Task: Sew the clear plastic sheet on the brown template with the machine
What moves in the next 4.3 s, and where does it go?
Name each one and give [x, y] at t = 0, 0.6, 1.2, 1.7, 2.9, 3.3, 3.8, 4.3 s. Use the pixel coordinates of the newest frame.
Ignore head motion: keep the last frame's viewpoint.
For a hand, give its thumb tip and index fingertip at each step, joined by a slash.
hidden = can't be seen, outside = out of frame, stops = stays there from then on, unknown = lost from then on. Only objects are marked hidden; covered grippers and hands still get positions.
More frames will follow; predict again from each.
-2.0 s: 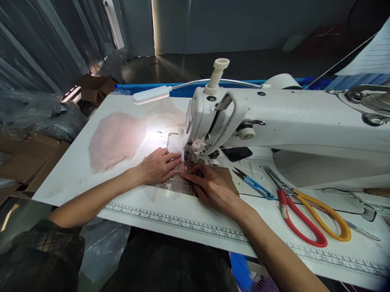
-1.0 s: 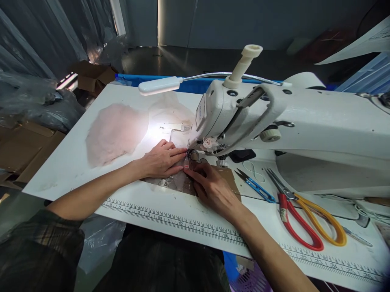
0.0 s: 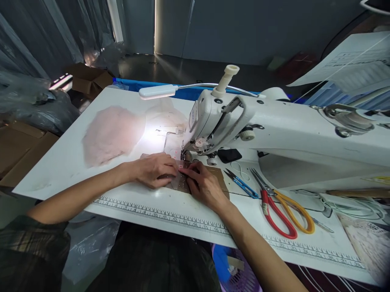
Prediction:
left hand: [173, 175]/[176, 177] [173, 179]/[172, 182] [175, 181]/[175, 185] [174, 179]/[172, 180] [175, 173]/[172, 176] [180, 168]/[176, 171] [180, 170]/[177, 172] [181, 172]/[177, 173]

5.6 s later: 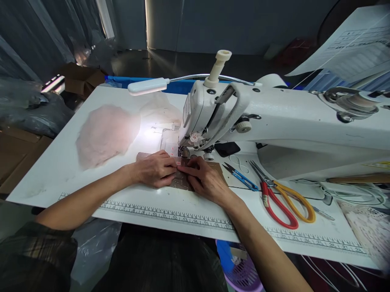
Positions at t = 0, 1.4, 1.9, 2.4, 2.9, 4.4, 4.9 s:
sheer pale pink sheet: [174, 164] [172, 153] [169, 147] [167, 140] [168, 130] hidden hidden
left hand: [173, 174]/[173, 175] [174, 166]/[174, 160] [173, 168]/[177, 154] [173, 161]/[177, 148] [175, 142]/[177, 138] [145, 140]/[151, 139] [124, 142]/[122, 138]
right hand: [188, 174]/[177, 168] [188, 168]/[180, 159] [198, 155]/[196, 166] [200, 159]/[197, 158] [198, 160]/[200, 163] unknown

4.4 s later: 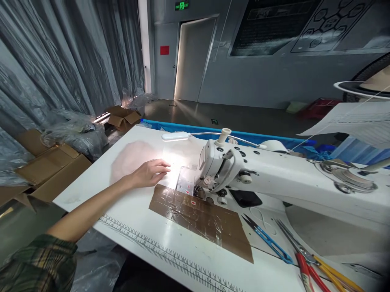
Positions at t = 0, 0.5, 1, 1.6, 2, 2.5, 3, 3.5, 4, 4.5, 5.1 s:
sheer pale pink sheet: hidden [135, 162] [147, 170] [163, 202] [164, 202] [174, 264] [180, 214] [180, 206] [186, 213] [180, 224] [177, 203]
left hand: [166, 173]/[171, 173] [147, 171]/[147, 167] [155, 177]/[154, 181] [157, 179]/[158, 178] [158, 178]/[159, 181] [174, 226]/[176, 221] [180, 199]/[175, 198] [169, 182]/[172, 181] [186, 205]/[186, 206] [183, 208]/[179, 211] [189, 185]/[186, 182]

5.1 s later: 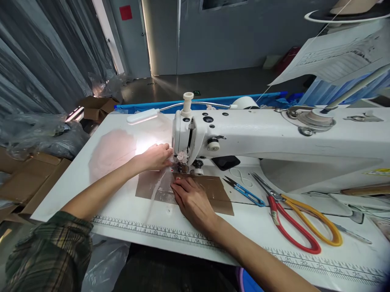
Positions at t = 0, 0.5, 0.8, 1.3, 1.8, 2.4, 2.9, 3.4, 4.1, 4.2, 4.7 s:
left hand: [172, 163]/[170, 161] [170, 170]/[164, 173] [159, 209]/[158, 215] [167, 204]/[163, 202] [166, 205]/[163, 205] [166, 203]/[161, 205] [166, 203]/[162, 205] [170, 200]/[165, 188] [169, 187]/[165, 183] [169, 186]/[165, 183] [171, 187]/[168, 176]
right hand: [177, 190]/[170, 188] [183, 191]/[170, 184] [182, 191]/[169, 185] [184, 183]/[172, 180] [181, 188]/[171, 180] [183, 189]/[171, 183] [184, 196]/[171, 193] stops

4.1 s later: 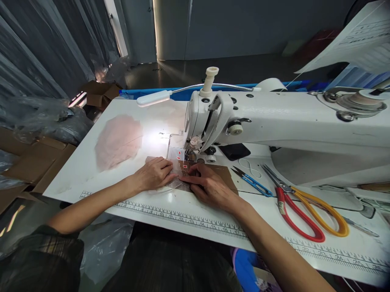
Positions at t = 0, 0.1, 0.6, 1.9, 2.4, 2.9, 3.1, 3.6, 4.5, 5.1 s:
sheer pale pink sheet: [172, 176] [173, 176] [174, 176] [177, 172] [177, 174] [178, 173] [179, 173] [179, 173] [181, 171] [181, 168]
left hand: [177, 174]/[172, 170] [177, 173]/[172, 170] [178, 174]/[175, 163] [183, 166]/[184, 155] [165, 192]/[174, 188] [172, 182]/[174, 183] [174, 182]/[174, 183] [175, 183]/[176, 184] [177, 180]/[176, 181] [181, 173]/[178, 174]
right hand: [191, 181]/[178, 181] [191, 182]/[178, 181] [191, 182]/[178, 180] [195, 175]/[183, 170] [194, 175]/[182, 168] [192, 176]/[182, 169] [192, 175]/[182, 168] [191, 175]/[182, 168] [193, 173]/[185, 165] [192, 172]/[186, 163]

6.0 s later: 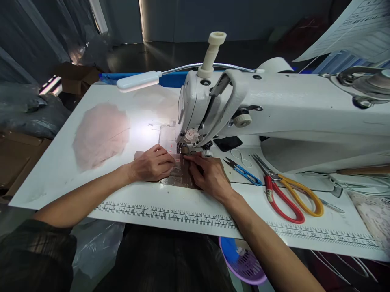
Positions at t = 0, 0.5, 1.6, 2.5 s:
sheer pale pink sheet: [174, 162] [173, 162] [171, 156] [166, 145]
left hand: [173, 166]/[172, 167] [171, 170]/[171, 170] [173, 170]/[173, 160] [173, 171]/[175, 152]
right hand: [191, 163]/[183, 156] [187, 169]/[176, 163] [186, 166]/[178, 157] [195, 148]/[195, 158]

